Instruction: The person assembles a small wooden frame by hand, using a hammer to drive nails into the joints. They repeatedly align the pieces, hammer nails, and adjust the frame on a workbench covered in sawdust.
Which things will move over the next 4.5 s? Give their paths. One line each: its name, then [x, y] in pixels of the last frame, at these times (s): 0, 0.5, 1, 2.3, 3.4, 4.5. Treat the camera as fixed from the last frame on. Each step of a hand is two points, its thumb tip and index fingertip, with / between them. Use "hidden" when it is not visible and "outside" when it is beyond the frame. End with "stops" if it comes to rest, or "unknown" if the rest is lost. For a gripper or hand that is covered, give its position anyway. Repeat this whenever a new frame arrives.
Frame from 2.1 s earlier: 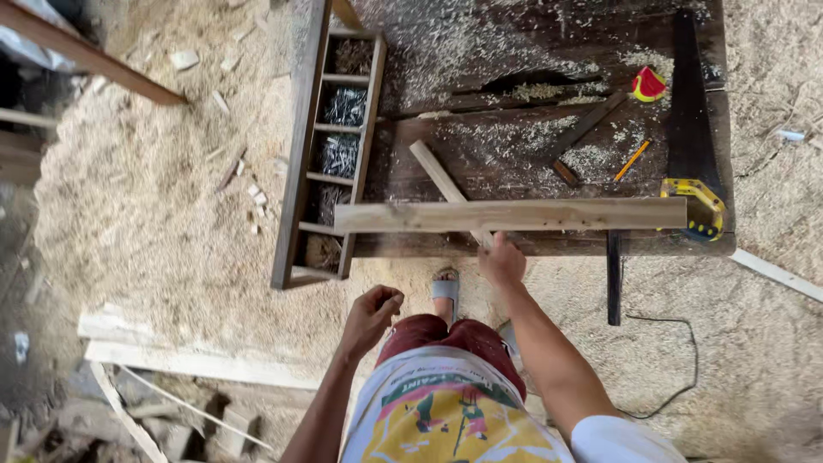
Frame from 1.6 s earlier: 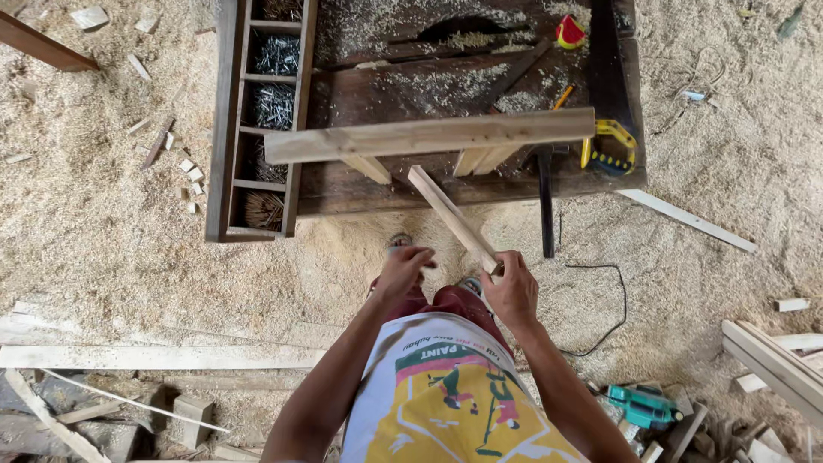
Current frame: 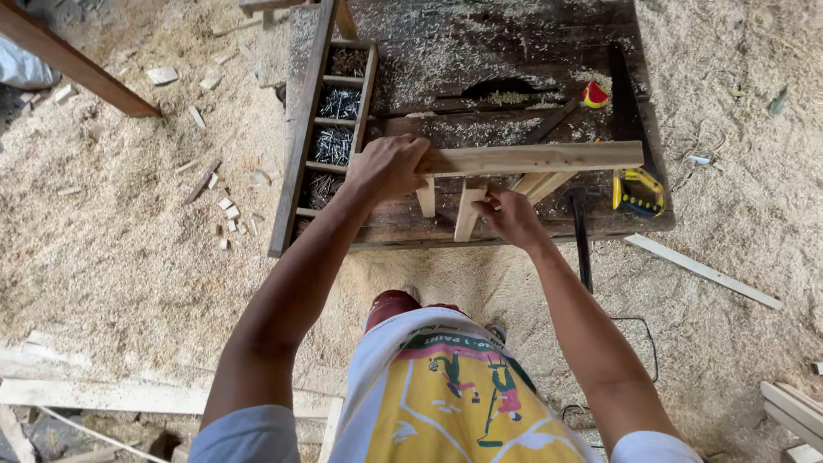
short wooden slat: [469, 210] [458, 202] [452, 200] [446, 195] [446, 198] [431, 174]
left hand: [426, 176]/[424, 154] [431, 174]/[427, 161] [425, 179]/[427, 152] [441, 183]/[439, 147] [405, 146]/[416, 150] [438, 168]/[442, 164]
right hand: [476, 205]/[474, 196] [461, 194]/[462, 189] [456, 194]/[457, 188] [451, 191]/[457, 181] [453, 201]/[466, 173] [443, 213]/[474, 193]

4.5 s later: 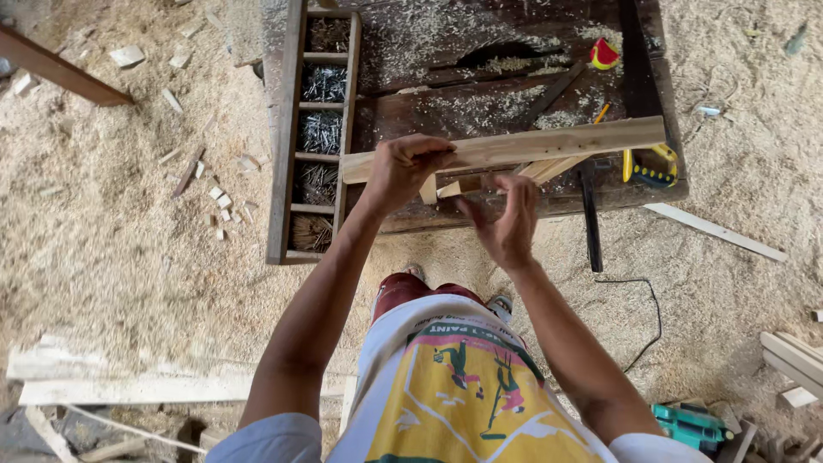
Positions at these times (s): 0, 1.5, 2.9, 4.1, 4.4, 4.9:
wooden frame with long top rail: [503, 149] [510, 150] [493, 145] [493, 148] [479, 171] [489, 167]
short wooden slat: [460, 186] [460, 186] [460, 186] [460, 186] [460, 186] [450, 169]
black claw hammer: [590, 213] [653, 255] [497, 172] [589, 245] [574, 212] [574, 213]
left hand: [445, 158]/[449, 154] [442, 155]/[448, 155] [448, 157]/[451, 150] [440, 170]/[436, 153] [423, 204]/[414, 175] [424, 207]/[416, 178]
right hand: [455, 206]/[487, 181] [615, 256]/[602, 257] [494, 207]/[505, 176] [572, 210]/[587, 215] [562, 196]/[578, 187] [461, 229]/[474, 215]

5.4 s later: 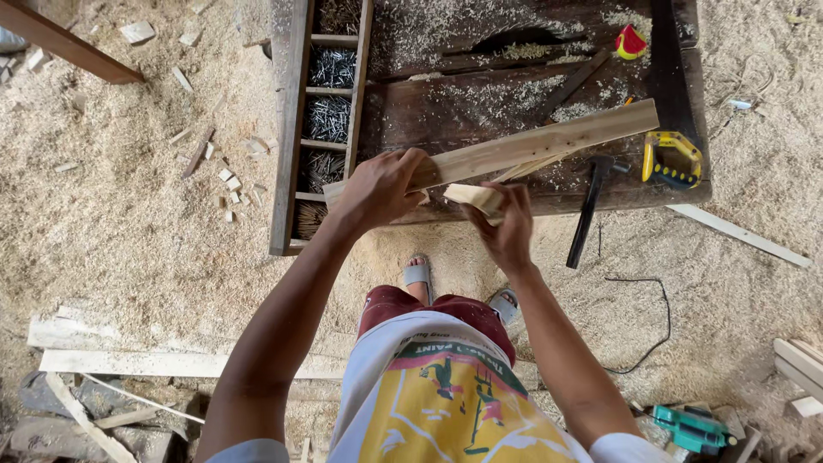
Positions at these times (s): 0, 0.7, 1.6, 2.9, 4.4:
wooden frame with long top rail: [492, 156] [492, 163] [470, 154] [460, 134] [457, 135]
short wooden slat: [476, 198] [450, 204] [456, 216] [459, 209] [476, 207]
left hand: [422, 194]/[426, 163] [440, 206]/[434, 169] [440, 216]/[417, 185] [443, 213]/[411, 186] [440, 212]/[411, 182]
right hand: [465, 207]/[487, 188] [429, 203]/[449, 171] [433, 216]/[432, 196] [447, 213]/[443, 181] [507, 206]/[510, 184]

